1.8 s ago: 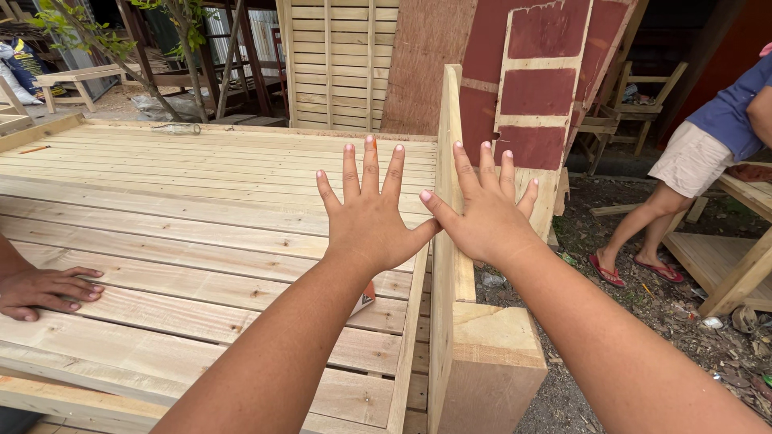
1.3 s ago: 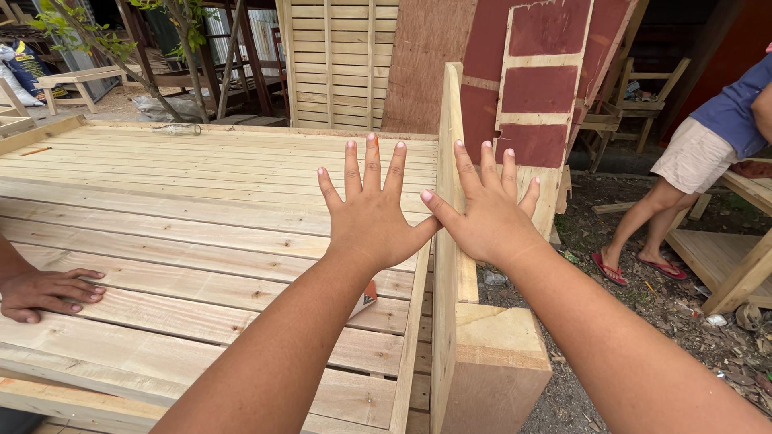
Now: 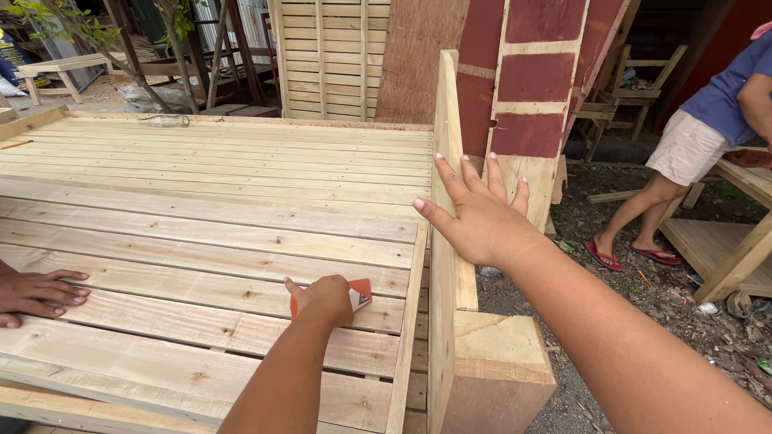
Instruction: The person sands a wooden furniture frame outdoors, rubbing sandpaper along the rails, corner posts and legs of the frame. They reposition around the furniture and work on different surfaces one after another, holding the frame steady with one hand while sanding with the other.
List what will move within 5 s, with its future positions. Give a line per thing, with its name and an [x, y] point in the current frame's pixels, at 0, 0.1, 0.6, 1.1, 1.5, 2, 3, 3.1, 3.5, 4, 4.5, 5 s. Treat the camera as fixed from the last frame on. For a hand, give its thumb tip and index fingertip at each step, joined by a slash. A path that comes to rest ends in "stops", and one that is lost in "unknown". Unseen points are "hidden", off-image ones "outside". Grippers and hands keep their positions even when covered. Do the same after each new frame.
orange sandpaper sheet with white printed back: [355, 295] [354, 292] [437, 130] [464, 149] [442, 160] [444, 107] [434, 79] [434, 77] [439, 74] [438, 39] [440, 57] [425, 64]
left hand: [337, 314]/[338, 303] [338, 307]/[341, 294] [418, 133]/[414, 96] [422, 124]/[406, 92] [431, 120]/[385, 130] [434, 79]/[403, 85] [431, 63]/[415, 76] [433, 62]/[416, 75] [434, 60]/[419, 72] [427, 22]/[420, 19] [427, 63]/[416, 65] [424, 60]/[419, 78]
right hand: [414, 203]/[436, 157] [415, 208]/[441, 163] [473, 168]/[488, 152] [463, 156]/[459, 154] [458, 162]/[445, 153] [475, 125]/[462, 124] [460, 96]/[451, 100] [457, 96]/[448, 98] [451, 75]/[444, 77] [457, 59]/[451, 17] [442, 63]/[428, 54] [427, 67]/[413, 65]

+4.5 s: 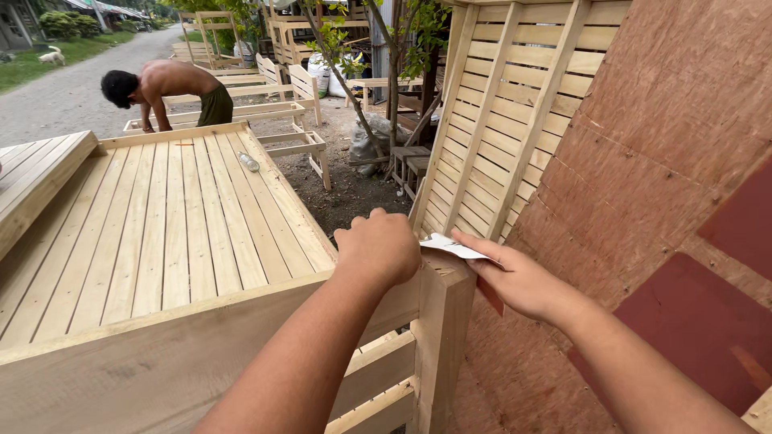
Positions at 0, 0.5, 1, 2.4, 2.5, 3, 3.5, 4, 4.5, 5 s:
orange sandpaper sheet with white printed back: [452, 247] [426, 244] [413, 229] [428, 233] [427, 236] [424, 238] [446, 245] [443, 247] [428, 238] [443, 239]
left hand: [410, 248]/[396, 236] [401, 238]/[388, 268] [393, 245]/[384, 265] [395, 240]/[386, 272] [397, 240]/[387, 272] [395, 244]/[387, 270] [392, 247]/[387, 268] stops
right hand: [475, 260]/[459, 222] [425, 251]/[421, 228] [419, 253]/[416, 229] [427, 240]/[421, 230] [435, 250]/[425, 232] [434, 252]/[424, 234] [451, 250]/[435, 250] [450, 255]/[439, 249] [439, 262]/[430, 242] [435, 264]/[427, 246]

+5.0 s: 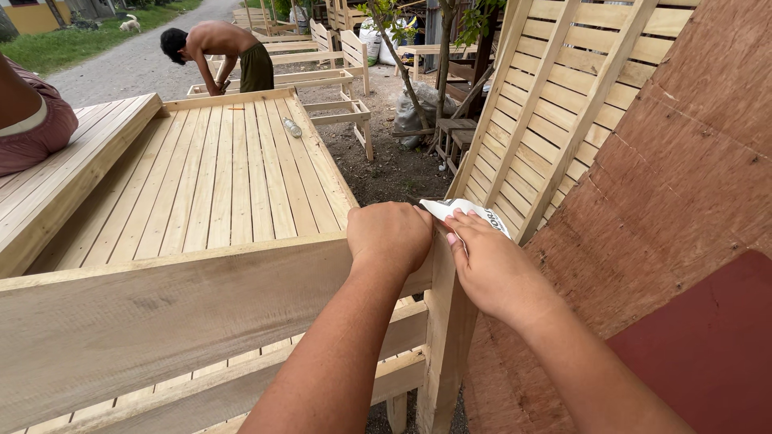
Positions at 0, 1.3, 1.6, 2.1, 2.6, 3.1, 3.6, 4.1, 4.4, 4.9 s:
orange sandpaper sheet with white printed back: [466, 212] [458, 209] [471, 214] [458, 208] [450, 205] [481, 219] [484, 220] [481, 214] [447, 212] [481, 217]
left hand: [408, 221]/[406, 236] [411, 228]/[412, 235] [410, 229]/[412, 235] [384, 214]/[376, 220] [370, 218]/[366, 231] [369, 214]/[361, 234] [372, 212]/[366, 234] [374, 214]/[366, 235] [376, 213]/[368, 238] [380, 211]/[370, 235]
right hand: [454, 237]/[449, 218] [450, 230]/[445, 216] [451, 240]/[449, 220] [439, 236]/[433, 216] [441, 234]/[432, 215] [449, 252]/[442, 224] [448, 252]/[443, 224] [444, 234]/[438, 220] [451, 224]/[441, 208] [488, 209]/[467, 213]

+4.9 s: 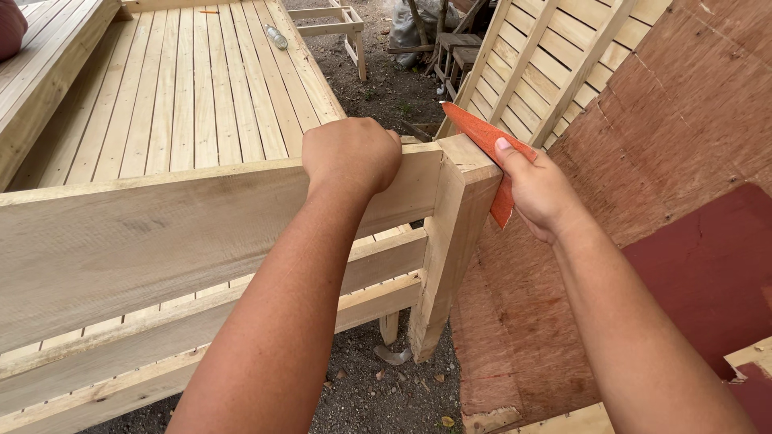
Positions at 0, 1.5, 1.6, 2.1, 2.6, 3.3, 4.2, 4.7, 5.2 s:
orange sandpaper sheet with white printed back: [487, 142] [459, 124] [459, 125] [475, 131] [460, 131] [417, 138] [424, 134] [434, 123] [479, 131]
right hand: [497, 133]/[472, 137] [462, 135]/[465, 124] [452, 149]/[444, 129] [451, 154]/[440, 138] [453, 144]/[447, 134] [423, 135]/[434, 148] [428, 132]/[434, 142] [436, 138]/[423, 130] [461, 187]/[439, 133]

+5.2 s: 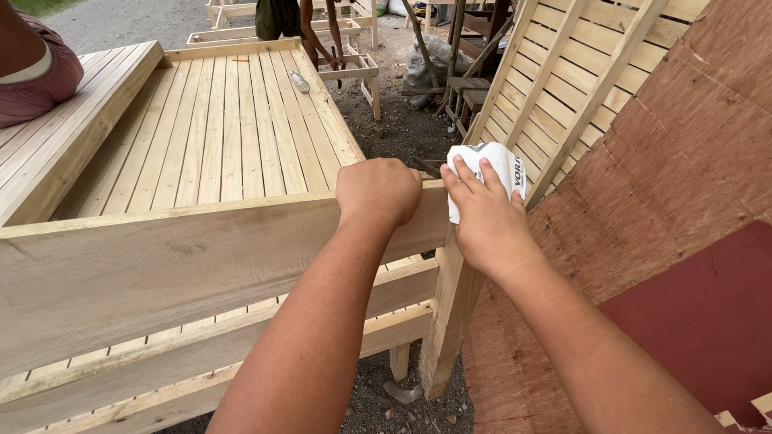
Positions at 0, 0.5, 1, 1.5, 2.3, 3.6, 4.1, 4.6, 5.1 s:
orange sandpaper sheet with white printed back: [486, 169] [495, 185] [501, 198] [504, 192] [507, 199] [501, 194] [498, 177] [509, 158] [517, 165]
left hand: [403, 177]/[395, 197] [402, 174]/[390, 194] [399, 174]/[390, 194] [399, 175]/[392, 192] [397, 173]/[391, 191] [407, 170]/[395, 193] [408, 172]/[396, 197] [406, 173]/[396, 198] [434, 177]/[406, 211]
right hand: [470, 220]/[449, 171] [467, 236]/[459, 177] [456, 232]/[469, 191] [456, 214]/[465, 183] [450, 210]/[457, 181] [516, 209]/[504, 195] [514, 201]/[504, 186] [489, 204]/[488, 175] [491, 209]/[492, 180]

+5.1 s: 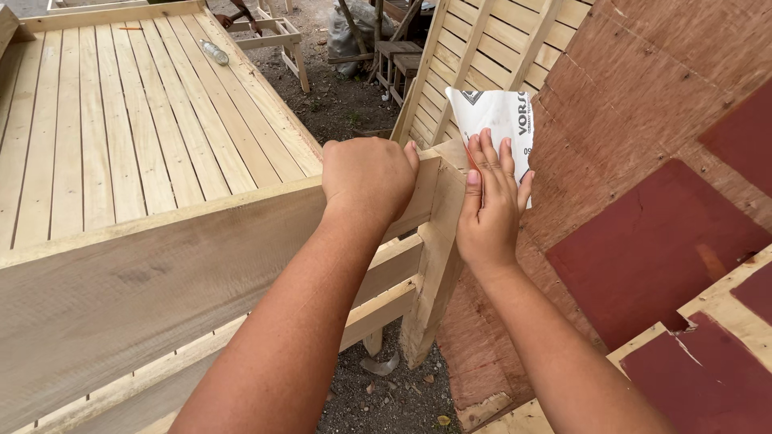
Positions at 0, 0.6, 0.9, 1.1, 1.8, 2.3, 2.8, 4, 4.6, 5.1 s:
orange sandpaper sheet with white printed back: [495, 128] [511, 150] [517, 146] [529, 145] [507, 152] [507, 141] [515, 143] [518, 142] [499, 152] [503, 142]
left hand: [413, 148]/[384, 188] [442, 155]/[401, 182] [450, 162]/[404, 183] [452, 162]/[407, 182] [455, 163]/[409, 180] [451, 164]/[405, 185] stops
right hand: [473, 176]/[468, 146] [500, 170]/[514, 141] [508, 164]/[523, 142] [519, 159]/[520, 150] [496, 168]/[501, 152] [504, 155]/[503, 150] [511, 180]/[519, 158] [511, 166]/[515, 149] [478, 169]/[480, 155] [482, 161]/[486, 146]

